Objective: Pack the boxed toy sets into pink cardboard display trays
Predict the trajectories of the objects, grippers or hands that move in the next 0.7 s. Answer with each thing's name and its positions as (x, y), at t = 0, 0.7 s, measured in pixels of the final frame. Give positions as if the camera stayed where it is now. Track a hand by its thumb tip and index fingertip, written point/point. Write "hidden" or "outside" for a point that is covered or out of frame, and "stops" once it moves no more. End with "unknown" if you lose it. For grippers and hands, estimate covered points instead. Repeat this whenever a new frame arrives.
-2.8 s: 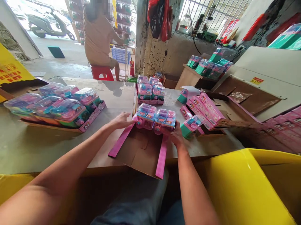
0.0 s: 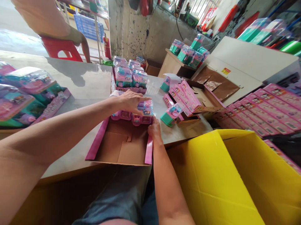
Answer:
left hand: (143, 115)/(150, 99) (139, 111)/(147, 93)
right hand: (150, 125)/(151, 113) (136, 116)/(145, 101)

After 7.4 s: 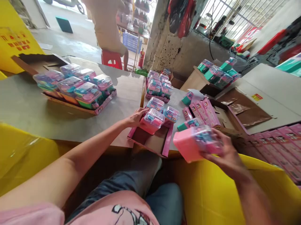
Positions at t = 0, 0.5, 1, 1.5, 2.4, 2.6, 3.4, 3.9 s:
pink toy case with clear lid: (152, 121) (152, 122) (152, 122) (148, 118) (149, 117) (148, 117) (148, 115) (148, 114)
pink toy case with clear lid: (197, 143) (185, 133) (186, 137) (188, 137) (190, 132) (170, 127) (169, 125) (167, 125)
left hand: (145, 127)/(148, 109) (137, 123)/(138, 122) (136, 124)/(137, 123) (135, 124)/(136, 123) (159, 122)/(163, 116) (157, 122)/(162, 115) (157, 121)/(160, 117) (155, 122)/(161, 114)
right hand: (194, 145)/(203, 128) (183, 136)/(195, 125) (182, 134)/(193, 126) (146, 125)/(150, 122) (189, 140)/(199, 132) (173, 133)/(182, 125) (162, 130)/(155, 125) (153, 135)/(148, 129)

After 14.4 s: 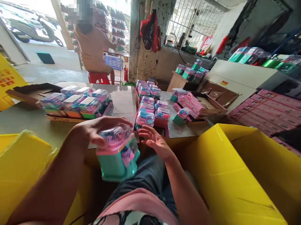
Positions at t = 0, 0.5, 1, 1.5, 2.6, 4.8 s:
teal toy case with clear pink lid: (118, 153) (178, 124) (165, 123) (160, 124) (164, 124) hidden
left hand: (109, 145)/(131, 128) (170, 116)/(170, 108) (158, 124)/(157, 121) (151, 126)/(156, 113) (150, 128)/(156, 118) unknown
right hand: (145, 143)/(141, 128) (182, 132)/(179, 123) (164, 129)/(169, 119) (157, 127)/(158, 118) (156, 136)/(151, 134) unknown

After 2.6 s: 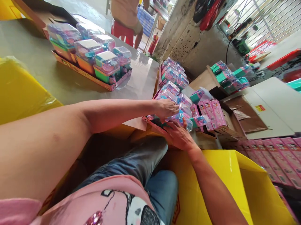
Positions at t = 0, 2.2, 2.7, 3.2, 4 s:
pink cardboard display tray: (164, 124) hidden (151, 117) (142, 104) (142, 108)
clear-lidded toy case: (171, 89) hidden (149, 78) (140, 65) (137, 73)
clear-lidded toy case: (184, 101) hidden (170, 87) (162, 74) (155, 78)
pink toy case with clear lid: (166, 97) hidden (145, 91) (137, 77) (135, 84)
pink toy case with clear lid: (184, 111) hidden (168, 100) (160, 85) (155, 90)
green toy case with clear pink lid: (159, 111) hidden (140, 109) (131, 95) (131, 100)
teal toy case with clear pink lid: (179, 124) hidden (163, 117) (154, 103) (155, 105)

